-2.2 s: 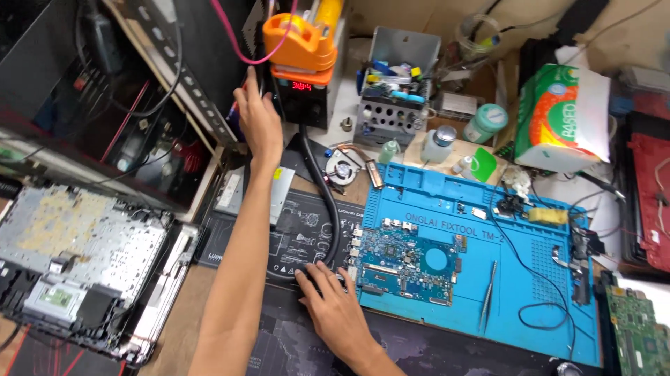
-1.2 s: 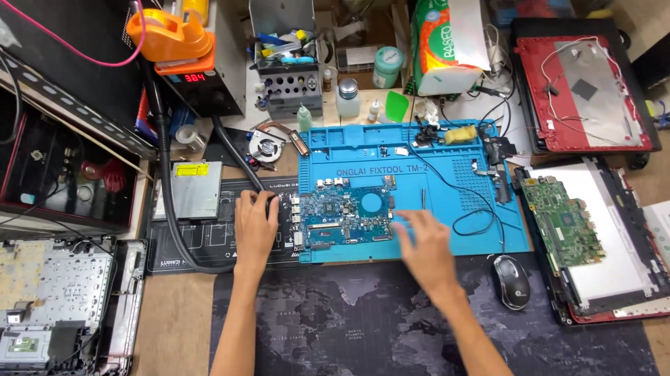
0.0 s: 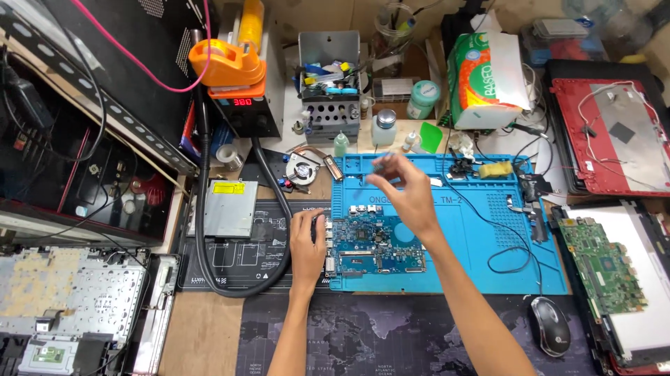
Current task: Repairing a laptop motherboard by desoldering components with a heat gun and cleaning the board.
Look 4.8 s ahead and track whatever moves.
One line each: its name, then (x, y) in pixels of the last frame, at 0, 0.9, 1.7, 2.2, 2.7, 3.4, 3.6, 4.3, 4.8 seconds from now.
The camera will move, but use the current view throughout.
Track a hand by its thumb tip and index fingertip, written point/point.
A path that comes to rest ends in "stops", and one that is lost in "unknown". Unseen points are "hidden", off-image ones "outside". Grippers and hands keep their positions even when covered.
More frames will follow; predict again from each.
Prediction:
metal tweezers: (383, 162) (337, 113) hidden hidden hidden hidden hidden hidden hidden
crumpled white tissue: (460, 143) (460, 143) (460, 143) (460, 143) (468, 154) (452, 233) (455, 226) (445, 227) (439, 227)
left hand: (320, 218)/(325, 212) (323, 218)/(326, 213) (334, 220)/(332, 213) (339, 223)/(337, 217) (339, 223)/(337, 217) (337, 223)/(335, 217) (337, 223)/(335, 217) (339, 224)/(336, 218) (343, 226)/(340, 219)
right hand: (366, 177)/(372, 167) (336, 121)/(334, 113) (350, 180)/(352, 173) (458, 168)/(462, 157) (479, 162)/(479, 155) (455, 222)/(452, 216) (456, 222)/(455, 211) (439, 226)/(441, 218) (436, 229)/(432, 220)

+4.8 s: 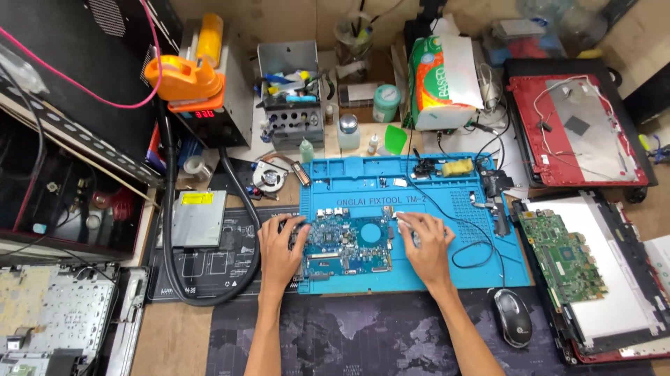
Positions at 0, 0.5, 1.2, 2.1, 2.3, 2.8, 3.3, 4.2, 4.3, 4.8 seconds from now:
crumpled white tissue: (405, 225) (409, 221) (353, 234) (352, 233) (350, 232) (354, 231) (356, 228) (358, 228) (359, 228) (362, 222)
right hand: (400, 227)/(396, 218) (405, 223)/(405, 217) (358, 239)/(356, 237) (354, 244)/(352, 242) (356, 243)/(352, 242) (357, 242)/(354, 241) (359, 240)/(357, 239) (358, 238)/(356, 240) (357, 238)/(358, 242) (362, 230)/(361, 232)

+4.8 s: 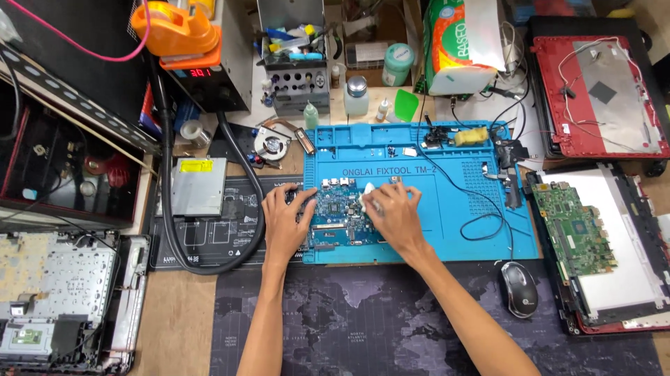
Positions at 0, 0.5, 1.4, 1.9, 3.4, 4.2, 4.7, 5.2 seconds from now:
crumpled white tissue: (368, 194) (366, 203) (365, 203) (360, 202) (361, 200) (361, 207) (359, 207) (296, 203)
left hand: (313, 201)/(315, 194) (313, 201)/(315, 194) (313, 202)/(315, 194) (313, 201)/(316, 194) (312, 202)/(316, 193) (311, 201)/(315, 193) (305, 199)/(309, 196) (292, 208)/(291, 202)
right hand: (369, 202)/(368, 204) (364, 209)/(363, 211) (363, 213)/(361, 211) (363, 212)/(362, 213) (361, 208)/(362, 209) (358, 216)/(358, 216) (357, 214)/(357, 214) (306, 173)/(303, 172)

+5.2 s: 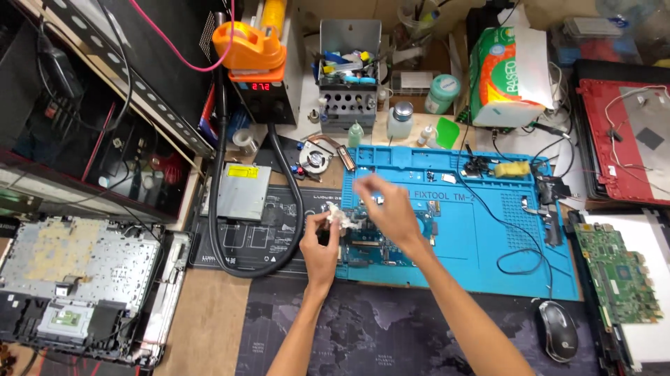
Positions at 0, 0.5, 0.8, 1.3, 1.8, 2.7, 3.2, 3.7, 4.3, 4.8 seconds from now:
crumpled white tissue: (337, 216) (341, 214) (344, 217) (352, 219) (353, 218) (369, 222) (377, 227) (377, 225) (387, 227) (392, 224)
purple toothbrush: hidden hidden (401, 98) (443, 237) (437, 229) (432, 260) (396, 231) (398, 229) (403, 236) (407, 243)
left hand: (333, 221)/(332, 215) (334, 221)/(339, 211) (336, 224)/(341, 216) (344, 226)/(351, 217) (345, 226)/(353, 217) (359, 232)/(369, 222) (372, 233)/(375, 224) (374, 233)/(376, 221) (386, 242)/(389, 229) (388, 240)/(392, 229)
right hand: (353, 188)/(350, 187) (325, 102)/(323, 95) (430, 89)/(442, 82) (433, 236)/(410, 221) (420, 228)/(411, 232) (431, 278)/(427, 253) (399, 256)/(398, 228) (401, 255)/(399, 228) (406, 264)/(406, 235) (412, 274)/(409, 244)

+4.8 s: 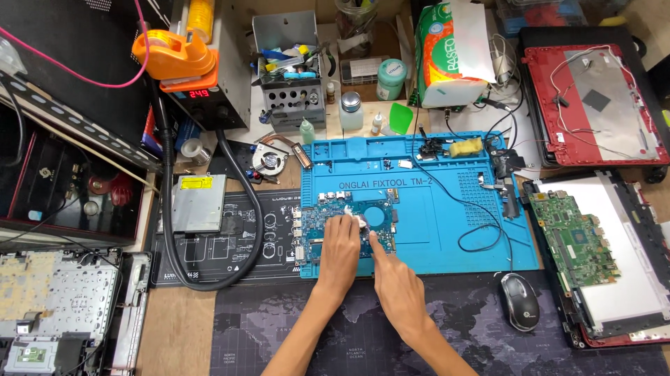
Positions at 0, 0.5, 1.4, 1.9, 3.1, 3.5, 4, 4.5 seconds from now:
crumpled white tissue: (354, 216) (352, 217) (338, 219) (328, 220) (337, 219) (333, 217) (337, 217) (325, 213)
purple toothbrush: (370, 233) (366, 235) (358, 225) (358, 219) (361, 226) (358, 219) (361, 222) (365, 233)
left hand: (351, 232)/(354, 221) (344, 234)/(352, 225) (331, 225)/(337, 216) (318, 223)/(330, 214) (335, 227)/(339, 218) (326, 237)/(333, 219) (318, 235)/(335, 218) (314, 234)/(331, 215)
right hand: (377, 263)/(373, 234) (375, 268)/(371, 239) (369, 259)/(362, 229) (367, 247)/(359, 226) (369, 260)/(367, 231) (370, 253)/(363, 223) (374, 256)/(366, 225) (377, 268)/(371, 237)

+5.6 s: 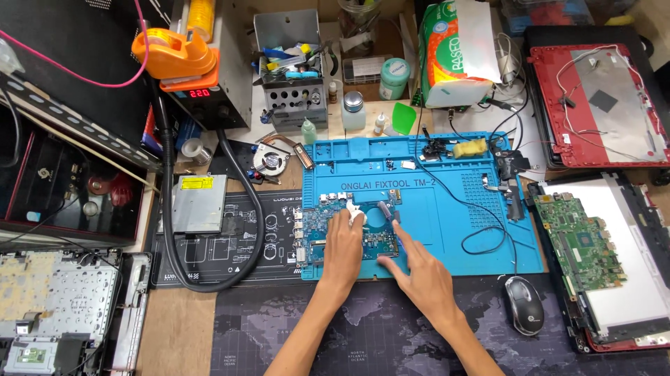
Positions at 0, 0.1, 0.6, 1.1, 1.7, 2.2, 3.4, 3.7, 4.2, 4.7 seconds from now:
crumpled white tissue: (354, 212) (355, 214) (350, 211) (354, 215) (354, 217) (358, 222) stops
purple toothbrush: (393, 223) (392, 222) (393, 224) (394, 225) (394, 225) (393, 225) (375, 243) (377, 242) (373, 248) (377, 248)
left hand: (349, 233)/(358, 213) (354, 238)/(360, 219) (342, 230)/(352, 217) (344, 230)/(355, 222) (348, 231)/(356, 221) (354, 239)/(358, 225) (355, 225)/(362, 214) (361, 236)/(360, 212) (357, 228)/(353, 228) (361, 222)/(357, 234)
right hand: (379, 262)/(394, 221) (377, 265)/(394, 222) (376, 265)/(393, 221) (376, 265)/(394, 220) (375, 265)/(394, 220) (375, 264)/(394, 219) (381, 270)/(379, 238) (382, 269)/(380, 238) (378, 275)/(375, 243) (380, 274)/(379, 243)

